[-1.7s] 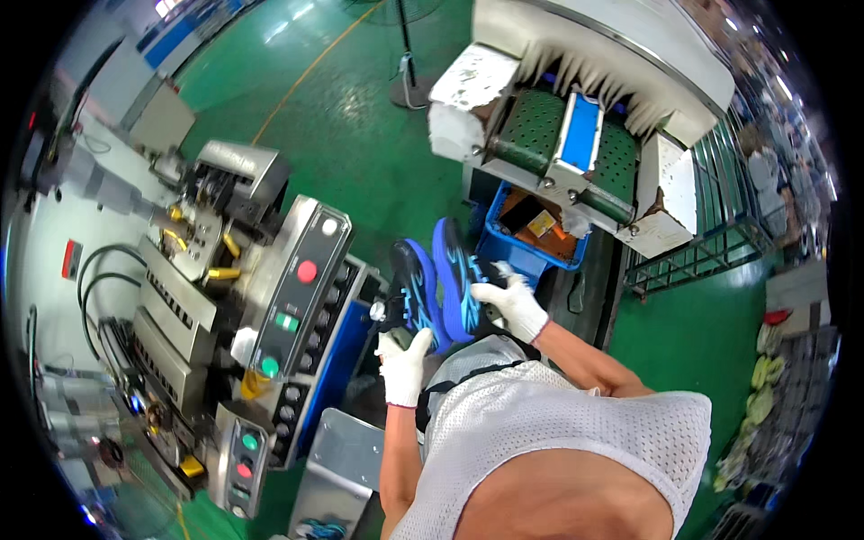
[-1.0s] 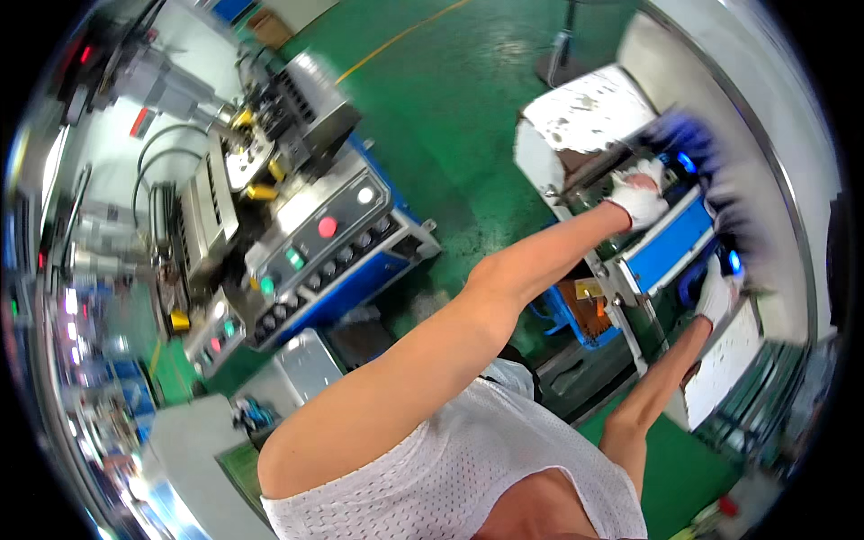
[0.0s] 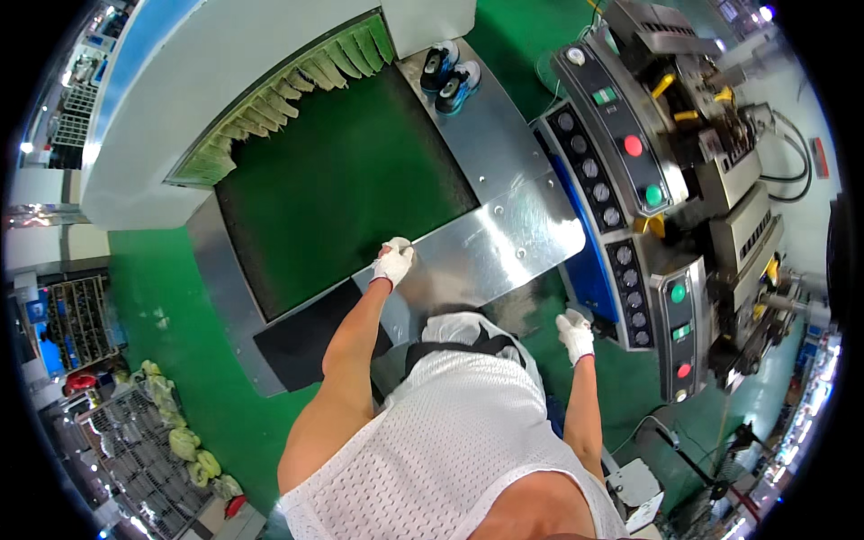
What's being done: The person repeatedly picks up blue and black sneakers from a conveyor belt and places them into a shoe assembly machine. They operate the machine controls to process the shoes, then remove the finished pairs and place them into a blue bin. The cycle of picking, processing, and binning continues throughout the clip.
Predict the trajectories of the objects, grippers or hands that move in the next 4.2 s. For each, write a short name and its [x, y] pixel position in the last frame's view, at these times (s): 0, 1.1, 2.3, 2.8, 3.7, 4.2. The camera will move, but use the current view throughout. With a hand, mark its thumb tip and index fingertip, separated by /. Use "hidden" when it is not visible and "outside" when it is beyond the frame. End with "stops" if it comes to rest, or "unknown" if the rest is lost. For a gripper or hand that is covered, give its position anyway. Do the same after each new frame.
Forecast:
blue and black sneaker: hidden hidden [677, 335] [715, 402] [739, 286] [736, 269]
blue and black sneaker: hidden hidden [778, 310] [746, 287] [691, 297] [505, 218]
left hand: [409, 249]/[405, 245] [243, 151]/[232, 152] [680, 331]/[705, 321] [739, 285]/[738, 260] [659, 293]/[658, 260] [497, 237]/[476, 207]
right hand: [559, 319]/[568, 310] [376, 203]/[370, 185] [632, 321]/[639, 304] [668, 405]/[668, 391] [741, 282]/[736, 286] [729, 262]/[725, 272]

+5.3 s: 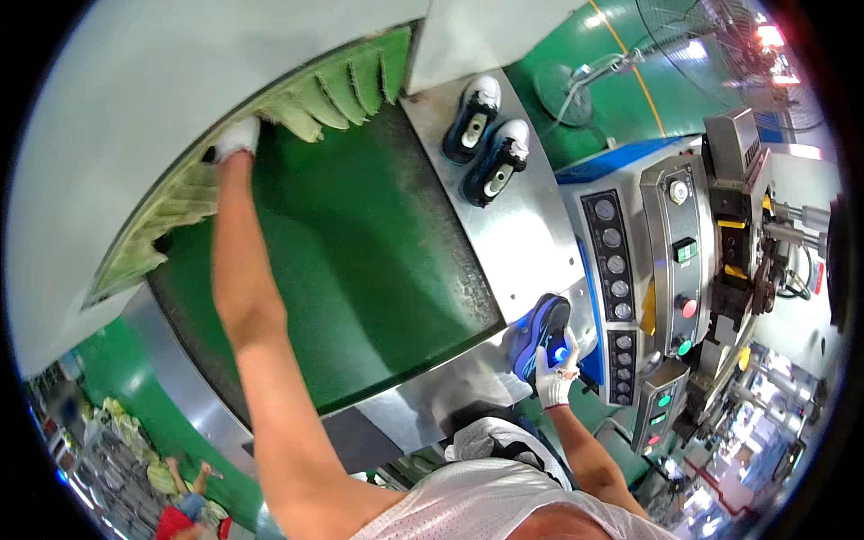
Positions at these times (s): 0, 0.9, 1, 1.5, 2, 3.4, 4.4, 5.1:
blue and black sneaker: [543, 337] [559, 336] [559, 336] [559, 336] [559, 336] [559, 336] [545, 341] [613, 426]
blue and black sneaker: hidden [439, 349] [471, 355] [707, 429] [727, 398] [688, 182] [741, 226] hidden
blue and black sneaker: hidden [716, 194] [716, 194] [716, 194] [711, 193] [461, 345] [487, 321] [566, 359]
left hand: [249, 116]/[235, 117] [408, 331]/[383, 308] [438, 341]/[414, 318] [741, 422]/[739, 362] [730, 214]/[735, 183] [472, 367]/[455, 354] [494, 366]/[474, 339] [568, 401]/[556, 367]
right hand: [540, 349]/[569, 331] [525, 350]/[553, 322] [540, 359]/[566, 326] [677, 419]/[665, 381] [706, 423]/[708, 381] [696, 176]/[697, 179] [539, 355]/[555, 326] [599, 434]/[600, 415]

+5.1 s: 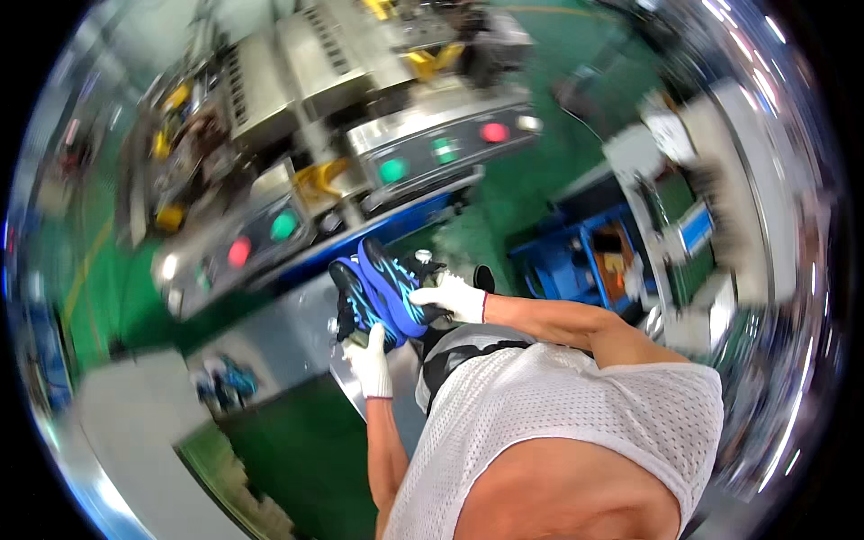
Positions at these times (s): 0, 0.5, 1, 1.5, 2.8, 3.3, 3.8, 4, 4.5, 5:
blue and black sneaker: [386, 27] [386, 27] [386, 27] [386, 27] [386, 27] [386, 27] [386, 27] [386, 27] [379, 46] [387, 40]
blue and black sneaker: [396, 283] [672, 247] [710, 246] [717, 211] stops
blue and black sneaker: [362, 304] [634, 202] [692, 170] hidden hidden hidden hidden [699, 171] stops
blue and black sneaker: hidden hidden hidden hidden hidden [318, 520] [276, 362] [368, 191] [527, 73] [497, 37]
left hand: [380, 325]/[354, 330] [599, 227]/[577, 200] [679, 190]/[667, 185] [359, 343]/[355, 354] [311, 533]/outside [347, 504]/[344, 510] [350, 336]/[333, 330] [351, 198]/[326, 164] [395, 47]/[367, 51] [385, 39]/[359, 54]
right hand: [408, 298]/[400, 282] [637, 273]/[642, 267] [705, 243]/[708, 255] [525, 234]/[514, 219] [440, 256]/[433, 238] [376, 348]/[358, 331] [356, 329]/[328, 317] [394, 236]/[377, 222] [528, 145]/[517, 142] [508, 109]/[505, 101]

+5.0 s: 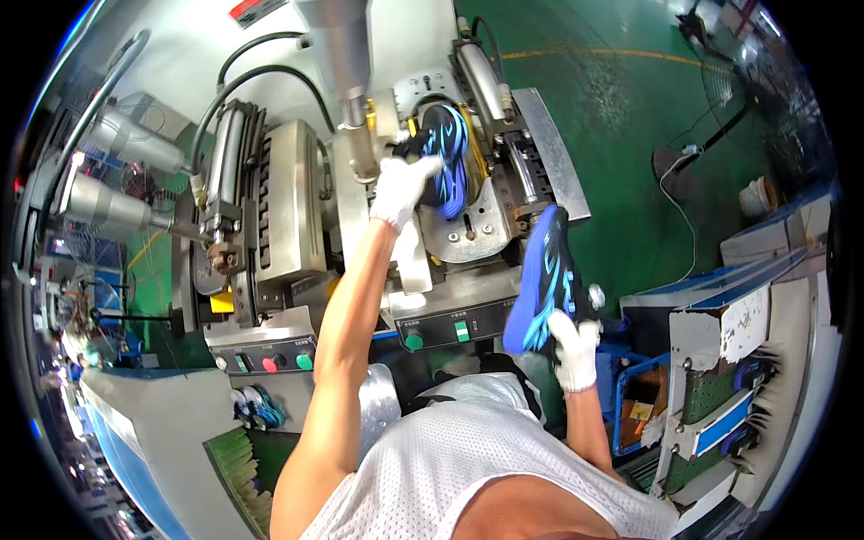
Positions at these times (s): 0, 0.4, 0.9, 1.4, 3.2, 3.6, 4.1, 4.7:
blue and black sneaker: [443, 158] [375, 382] [349, 405] stops
blue and black sneaker: hidden hidden hidden hidden [238, 234] [238, 234] [253, 226] [262, 399]
blue and black sneaker: [544, 281] [439, 153] [406, 172] hidden [416, 136] [416, 136] hidden hidden
blue and black sneaker: hidden hidden hidden hidden [309, 462] [308, 345] [319, 321] [231, 246]
left hand: [437, 164]/[411, 165] [367, 416]/[353, 393] [368, 408]/[350, 412] [319, 433]/[315, 428] [300, 446]/[298, 427] [239, 265]/[227, 254] [252, 218]/[234, 217] [270, 408]/[252, 406]
right hand: [551, 317]/[558, 290] [444, 144]/[462, 136] [432, 161]/[448, 135] [423, 332]/[396, 298] [312, 435]/[310, 455] [356, 369]/[334, 334] [358, 349]/[346, 315] [227, 236]/[231, 227]

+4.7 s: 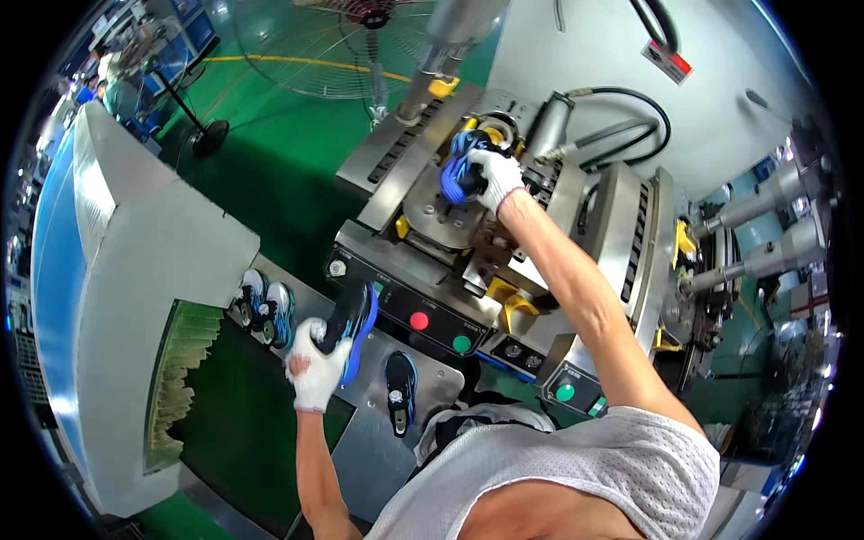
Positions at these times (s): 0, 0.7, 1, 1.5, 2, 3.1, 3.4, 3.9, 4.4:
blue and black sneaker: [401, 391] [401, 391] [401, 391] [396, 395] [419, 408] outside outside hidden hidden
blue and black sneaker: [348, 331] [349, 420] [346, 417] [365, 410] [372, 404] [664, 532] [659, 531] hidden hidden
left hand: [347, 345]/[319, 325] [368, 439]/[344, 439] [369, 429]/[345, 429] [384, 427]/[362, 420] [377, 420]/[352, 409] [651, 539]/[665, 522] [620, 531]/[632, 516] [294, 423]/[278, 416] [225, 426]/[210, 420]
right hand: [469, 154]/[477, 151] [463, 146]/[468, 147] [437, 269]/[457, 219] [410, 399]/[431, 362] [423, 413]/[430, 413] outside outside [523, 464]/[529, 446] [420, 430]/[426, 408]

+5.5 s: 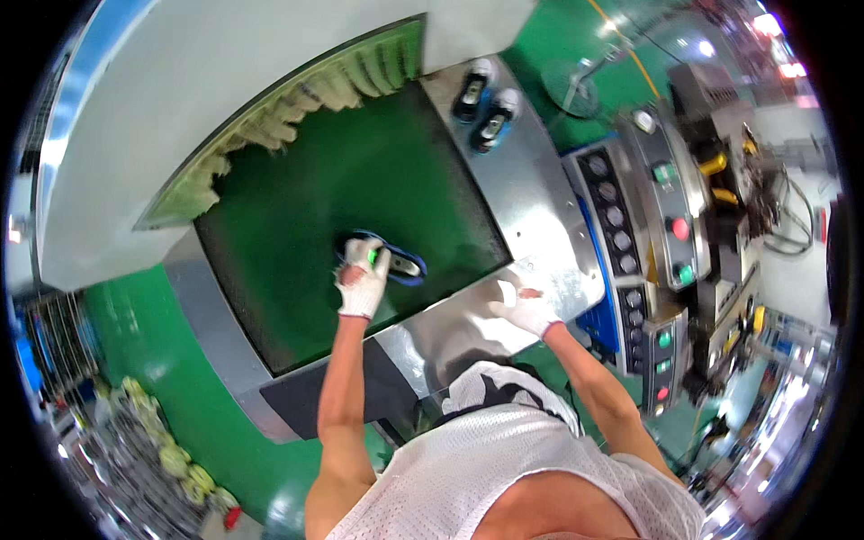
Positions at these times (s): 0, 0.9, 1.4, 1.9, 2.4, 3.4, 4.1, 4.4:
blue and black sneaker: hidden [743, 337] [727, 313] [672, 333] [549, 266] [560, 271] stops
blue and black sneaker: [383, 259] [755, 450] [754, 436] [745, 331] [743, 313] hidden hidden [775, 335]
blue and black sneaker: hidden hidden hidden hidden hidden hidden [417, 244] [591, 300]
left hand: [385, 255]/[378, 246] [736, 342]/[742, 318] [734, 313]/[729, 300] [661, 342]/[661, 309] [546, 290]/[527, 262] [277, 105]/[266, 103] [413, 252]/[391, 233] [581, 315]/[582, 277]
right hand: [491, 309]/[511, 301] [685, 430]/[686, 412] [679, 429]/[679, 418] [729, 309]/[725, 313] [731, 302]/[737, 303] [595, 380]/[613, 360] [573, 336]/[583, 317] [621, 314]/[593, 301]

